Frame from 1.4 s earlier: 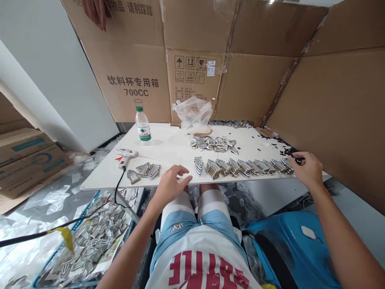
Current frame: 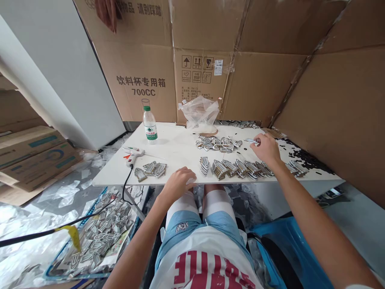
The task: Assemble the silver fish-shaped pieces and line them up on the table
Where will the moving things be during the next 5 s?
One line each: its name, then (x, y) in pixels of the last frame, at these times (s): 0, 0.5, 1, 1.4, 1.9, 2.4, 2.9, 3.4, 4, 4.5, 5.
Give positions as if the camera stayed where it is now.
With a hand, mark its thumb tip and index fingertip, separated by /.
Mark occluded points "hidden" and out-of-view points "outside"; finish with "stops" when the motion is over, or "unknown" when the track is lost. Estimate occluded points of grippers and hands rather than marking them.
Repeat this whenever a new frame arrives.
silver fish-shaped piece: (251, 141) (242, 160) (224, 171) (227, 174) (222, 195) (230, 197) (232, 198) (232, 200) (228, 201) (221, 190) (214, 180)
left hand: (195, 184)/(197, 182) (191, 181)/(195, 184) (192, 171)/(195, 171) (206, 174)/(203, 173) (221, 195)/(221, 193) (229, 200)/(228, 200) (233, 198)/(230, 199) (231, 200)/(228, 201) (231, 202)/(214, 191) (229, 194)/(216, 193) (219, 177)/(214, 182)
right hand: (253, 144)/(253, 142) (248, 163)/(247, 161) (233, 174)/(231, 171) (236, 176)/(235, 172) (220, 187)/(217, 183) (228, 176)/(224, 184) (234, 175)/(223, 180) (234, 175)/(221, 179) (239, 176)/(222, 179) (238, 173)/(220, 181) (228, 183)/(223, 180)

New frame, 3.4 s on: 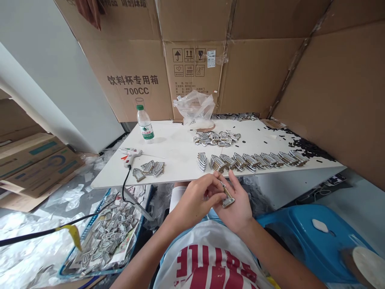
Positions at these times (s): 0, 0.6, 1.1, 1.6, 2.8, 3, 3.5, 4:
silver fish-shaped piece: (227, 196) (223, 197) (216, 186) (208, 177) (202, 173) (200, 172) (201, 175) (225, 158)
left hand: (226, 195)/(223, 196) (226, 198)/(209, 188) (223, 190)/(211, 190) (212, 173)/(208, 179) (208, 171)/(197, 183) (207, 171)/(197, 182) (211, 173)/(206, 180) (201, 163)/(197, 179)
right hand: (229, 171)/(216, 175) (233, 172)/(216, 175) (231, 169)/(215, 177) (221, 179)/(217, 176) (215, 189)/(208, 181) (214, 191)/(207, 184) (209, 192)/(206, 186) (227, 168)/(227, 165)

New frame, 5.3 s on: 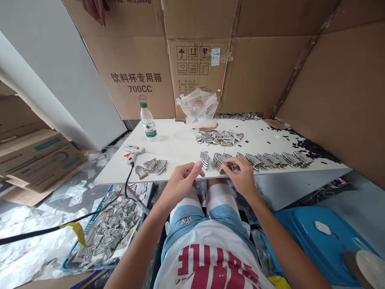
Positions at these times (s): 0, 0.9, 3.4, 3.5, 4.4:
right hand: (224, 164)/(225, 164) (222, 165)/(225, 163) (219, 139)/(221, 145) (228, 130)/(229, 134) (230, 128)/(234, 134)

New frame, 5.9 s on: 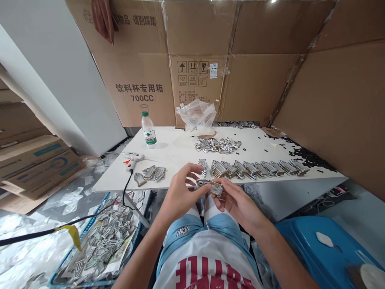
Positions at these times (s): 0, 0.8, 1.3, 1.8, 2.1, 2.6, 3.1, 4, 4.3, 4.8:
silver fish-shaped piece: (210, 186) (207, 186) (268, 158) (268, 169) (267, 170) hidden hidden hidden hidden hidden
silver fish-shaped piece: hidden hidden hidden hidden hidden hidden (230, 148) (237, 141) (230, 174) (214, 186)
left hand: (211, 185)/(208, 176) (214, 182)/(208, 180) (205, 174)/(201, 175) (208, 177)/(204, 180) (208, 178)/(204, 180) (192, 173)/(191, 172) (189, 177)/(190, 171) (189, 176)/(193, 175) (195, 171)/(197, 172) (215, 192)/(206, 191)
right hand: (222, 180)/(210, 183) (217, 199)/(212, 198) (269, 167)/(269, 165) (264, 171)/(266, 172) (263, 172)/(265, 172) (267, 160)/(267, 161) (227, 154)/(229, 149) (235, 146)/(239, 146) (234, 176)/(234, 177) (219, 183)/(218, 186)

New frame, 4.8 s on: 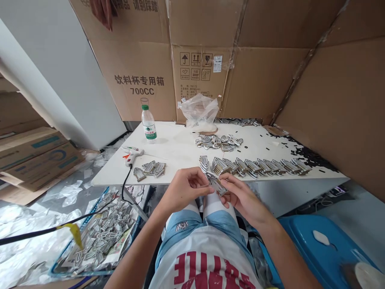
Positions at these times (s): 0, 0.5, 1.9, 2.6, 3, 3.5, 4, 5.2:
silver fish-shaped piece: (216, 184) (218, 193) (215, 183) (212, 183) (209, 187) (212, 166) (205, 162) hidden
left hand: (218, 190)/(208, 188) (219, 196)/(210, 196) (223, 180)/(208, 185) (217, 180)/(202, 183) (215, 179)/(201, 182) (194, 164)/(184, 171) (191, 164)/(182, 171) (190, 161)/(182, 173)
right hand: (221, 181)/(220, 184) (216, 182)/(213, 190) (212, 191)/(217, 183) (209, 192)/(217, 188) (207, 192)/(210, 187) (207, 165)/(210, 166) (203, 162)/(206, 164) (221, 145)/(223, 146)

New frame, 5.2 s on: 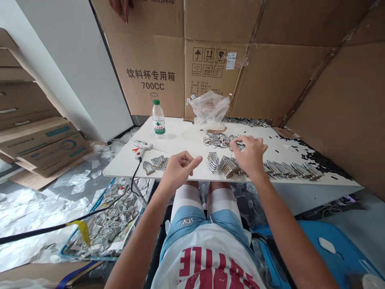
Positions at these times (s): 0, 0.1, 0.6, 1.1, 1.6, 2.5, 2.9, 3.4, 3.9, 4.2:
silver fish-shaped piece: hidden hidden (234, 146) (235, 141) (249, 175) (237, 184) (236, 189) (231, 178) (219, 167) (221, 169)
left hand: (204, 157)/(194, 168) (201, 154)/(196, 169) (191, 155)/(196, 170) (202, 161)/(207, 170) (219, 169)/(217, 171) (231, 177)/(226, 175) (229, 176)/(223, 176) (236, 189)/(225, 184) (229, 175)/(213, 174) (233, 178)/(225, 173)
right hand: (231, 143)/(233, 144) (240, 139)/(239, 140) (236, 153)/(233, 147) (235, 146)/(235, 142) (242, 174)/(242, 165) (229, 181)/(230, 169) (225, 185)/(230, 171) (232, 182)/(241, 172) (224, 184)/(225, 174) (225, 182)/(226, 178)

